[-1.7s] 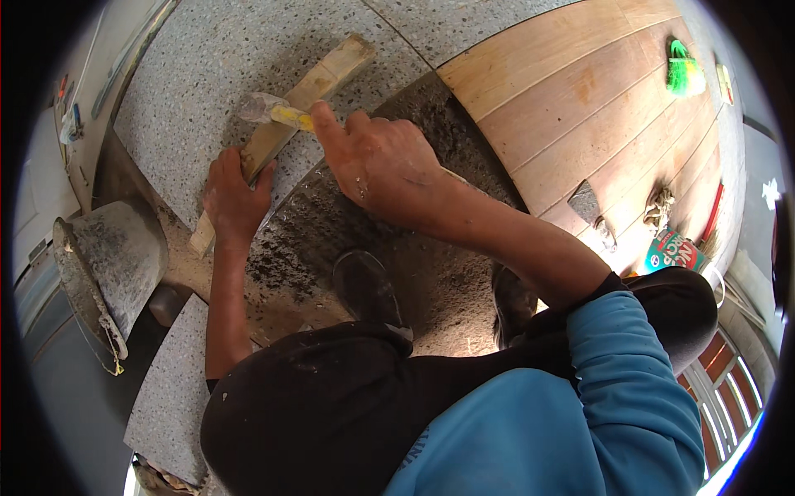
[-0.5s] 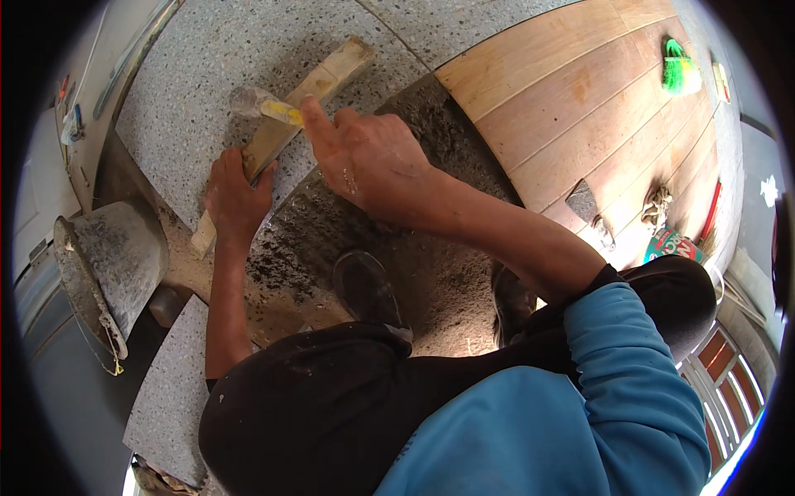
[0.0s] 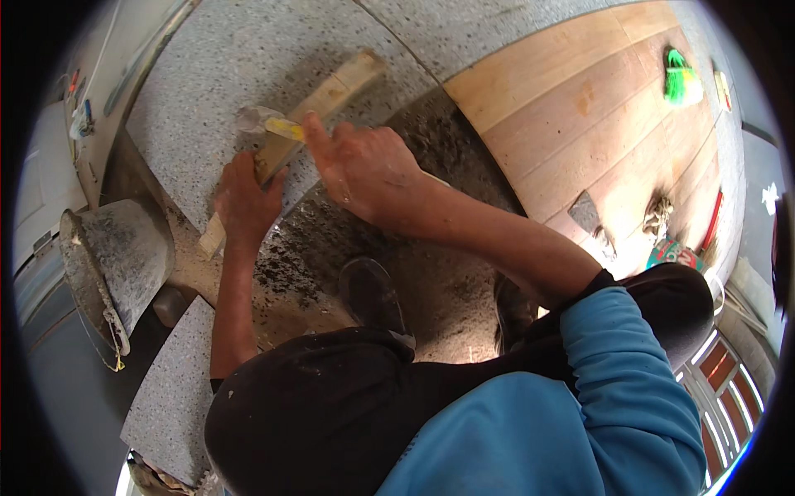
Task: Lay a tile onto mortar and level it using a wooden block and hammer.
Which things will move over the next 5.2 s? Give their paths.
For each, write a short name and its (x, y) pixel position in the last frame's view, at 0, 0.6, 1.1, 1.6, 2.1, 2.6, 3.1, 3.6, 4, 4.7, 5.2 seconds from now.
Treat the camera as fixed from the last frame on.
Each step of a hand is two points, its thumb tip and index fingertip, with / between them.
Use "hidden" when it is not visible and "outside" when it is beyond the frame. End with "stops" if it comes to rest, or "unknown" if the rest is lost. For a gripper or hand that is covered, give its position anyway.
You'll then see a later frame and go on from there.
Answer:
long wooden block: (287, 138) (283, 147) (286, 148) (287, 149) (193, 61) (201, 48) (203, 51) (200, 52) (202, 53) (192, 44) (194, 45)
yellow-handled hammer: (306, 134) (309, 147) (313, 149) (313, 135) (294, 35) (236, 7) (235, 12) outside (234, 1) outside outside
left hand: (283, 170)/(258, 156) (289, 169)/(266, 158) (287, 168)/(264, 155) (285, 169)/(263, 159) (202, 77)/(179, 72) (207, 65)/(186, 60) (207, 67)/(186, 58) (206, 68)/(186, 63) (207, 67)/(187, 63) (198, 61)/(177, 51) (200, 62)/(178, 50)
right hand: (332, 168)/(316, 118) (335, 173)/(319, 126) (330, 176)/(319, 134) (325, 161)/(313, 115) (296, 52)/(299, 22) (245, 18)/outside (245, 20)/(247, 0) (249, 13)/outside (244, 12)/outside (219, 4)/outside (219, 1)/outside

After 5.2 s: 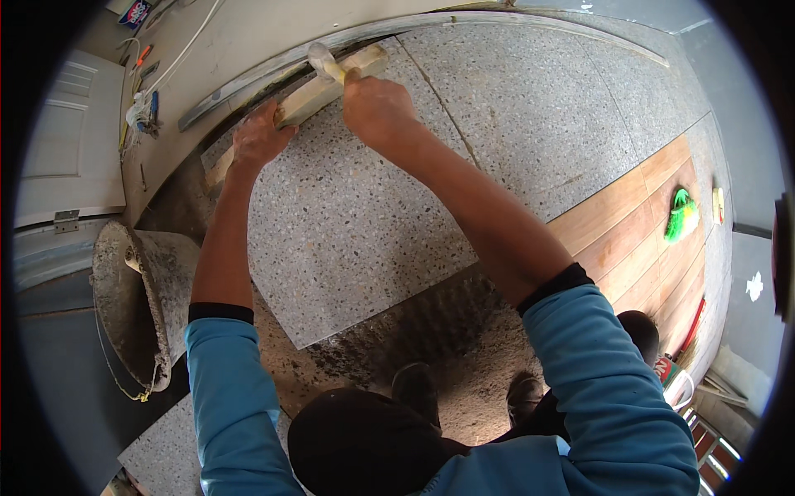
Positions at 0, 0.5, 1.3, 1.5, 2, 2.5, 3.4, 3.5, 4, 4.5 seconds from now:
long wooden block: (292, 108) (288, 108) (293, 121) (315, 167) (343, 192) (345, 187) (349, 196) stops
yellow-handled hammer: (348, 82) (339, 85) (401, 155) (420, 197) (431, 216) (438, 223) (620, 295) (619, 298) (608, 297) (610, 298)
left hand: (296, 132)/(274, 104) (294, 131)/(272, 103) (296, 141)/(275, 125) (314, 185)/(294, 164) (340, 214)/(321, 186) (340, 211)/(321, 183) (395, 299)/(392, 285) (393, 298)/(390, 284) (393, 294)/(391, 284) (327, 286)/(314, 275)
right hand: (354, 91)/(358, 75) (348, 95)/(350, 87) (398, 169)/(402, 138) (414, 209)/(418, 173) (425, 230)/(428, 197) (420, 234)/(427, 194) (608, 265)/(605, 266) (609, 268)/(607, 272) (603, 269)/(607, 269) (527, 259)/(525, 238)

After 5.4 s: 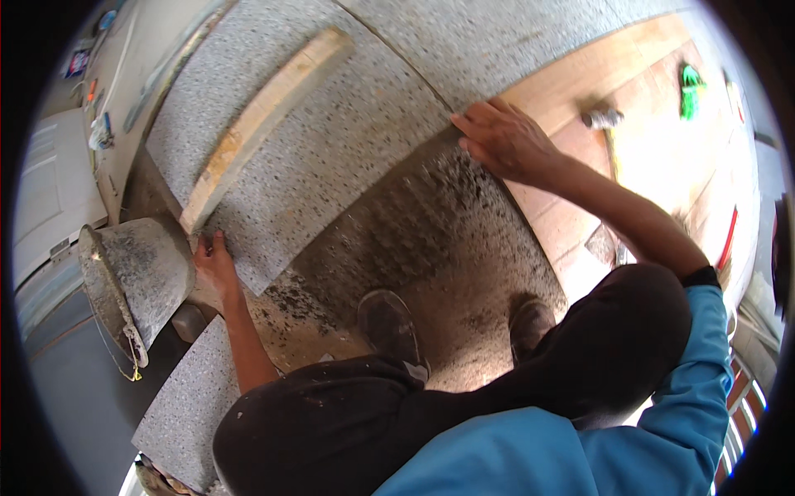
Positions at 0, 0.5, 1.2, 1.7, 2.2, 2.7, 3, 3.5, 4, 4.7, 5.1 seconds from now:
long wooden block: (253, 122) (253, 122) (253, 122) (253, 122) (253, 122) (320, 62) outside outside outside (258, 96) (252, 122)
left hand: (215, 231)/(203, 233) (219, 234)/(211, 233) (221, 234)/(211, 232) (220, 236)/(211, 234) (221, 236)/(212, 232) (196, 216)/(190, 212) (184, 185)/(176, 183) (186, 187)/(176, 181) (189, 187)/(177, 178) (175, 201)/(162, 200) (192, 181)/(169, 168)
right hand: (468, 143)/(461, 119) (387, 6)/outside outside outside (282, 12)/(288, 3) (375, 31)/(348, 20) outside outside outside (279, 85)/(262, 72) (286, 113)/(273, 98)

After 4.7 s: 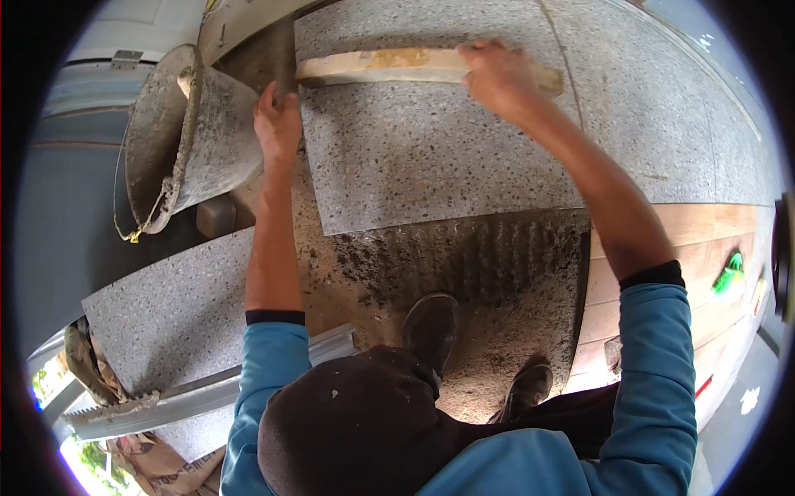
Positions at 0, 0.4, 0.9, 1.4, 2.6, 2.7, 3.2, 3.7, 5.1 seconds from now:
long wooden block: (432, 64) (432, 86) (428, 76) stops
dirty rag: hidden hidden (666, 382) (660, 372) (539, 9) outside (529, 27) (596, 146) (542, 43)
left hand: (286, 97)/(270, 86) (337, 92)/(325, 63) (474, 139)/(473, 118) (479, 180)/(480, 157) (396, 192)/(376, 158) (400, 192)/(381, 158) (393, 185)/(373, 152) (403, 179)/(380, 148) (296, 151)/(278, 148)
right hand: (471, 73)/(461, 51) (493, 111)/(488, 89) (651, 310)/(653, 306) (643, 369)/(660, 361) outside outside (528, 24)/(514, 9) (587, 149)/(571, 125) (545, 43)/(526, 29)

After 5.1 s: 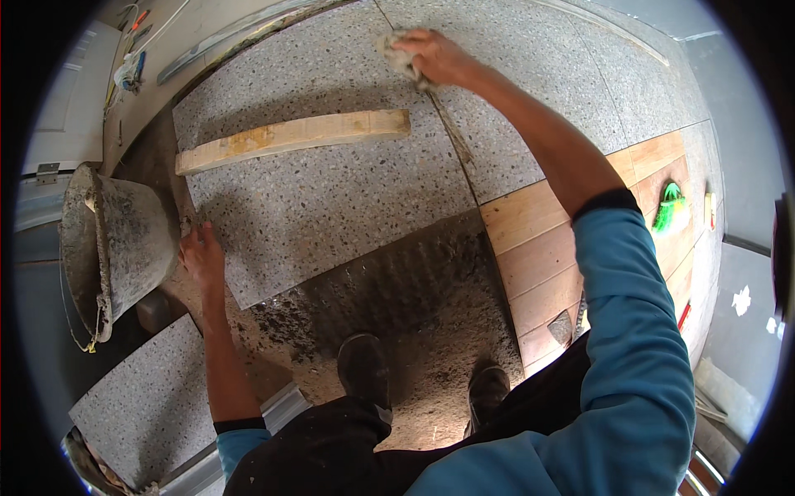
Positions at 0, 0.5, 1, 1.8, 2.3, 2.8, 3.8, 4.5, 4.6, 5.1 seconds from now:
dirty rag: (405, 56) (493, 174) outside (476, 182) (500, 125) (452, 48) (555, 125) (498, 25) outside (415, 70)
left hand: (208, 223)/(194, 222) (208, 213)/(204, 212) (213, 217)/(210, 217) (204, 208)/(199, 210) (204, 209)/(199, 216) (212, 199)/(205, 204) (191, 191)/(195, 188) (200, 200)/(199, 199) (199, 204)/(198, 203) (198, 196)/(196, 199)
right hand: (417, 53)/(396, 45) (497, 150)/(474, 139) (406, 1)/outside (501, 189)/(478, 176) (511, 136)/(514, 106) (459, 49)/(447, 30) (557, 132)/(549, 119) (486, 12)/(487, 4) (437, 3)/outside (426, 82)/(406, 71)

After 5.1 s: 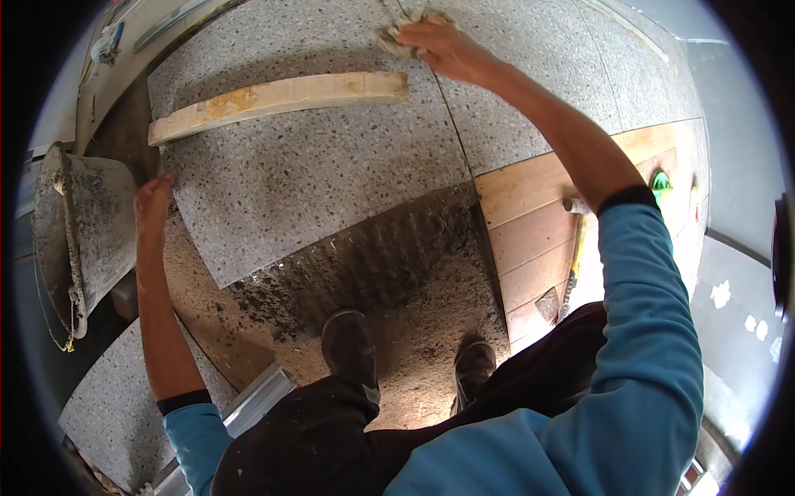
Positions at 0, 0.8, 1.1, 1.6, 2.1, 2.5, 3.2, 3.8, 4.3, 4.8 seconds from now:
dirty rag: (405, 37) (507, 90) (486, 91) outside (366, 6) (451, 122) (460, 137) (468, 149) (548, 248) (552, 262)
left hand: (167, 176)/(165, 180) (169, 168)/(166, 171) (166, 169)/(164, 174) (175, 170)/(174, 175) (167, 179)/(166, 186) (169, 168)/(167, 177) (174, 163)/(175, 168) (166, 163)/(167, 178) (278, 155)/(261, 136) (456, 199)/(457, 159)
right hand: (415, 51)/(395, 38) (525, 85)/(522, 66) (493, 112)/(495, 75) outside (374, 13)/(368, 9) (464, 140)/(448, 131) outside (476, 165)/(461, 155) (548, 266)/(541, 247) (552, 294)/(563, 271)

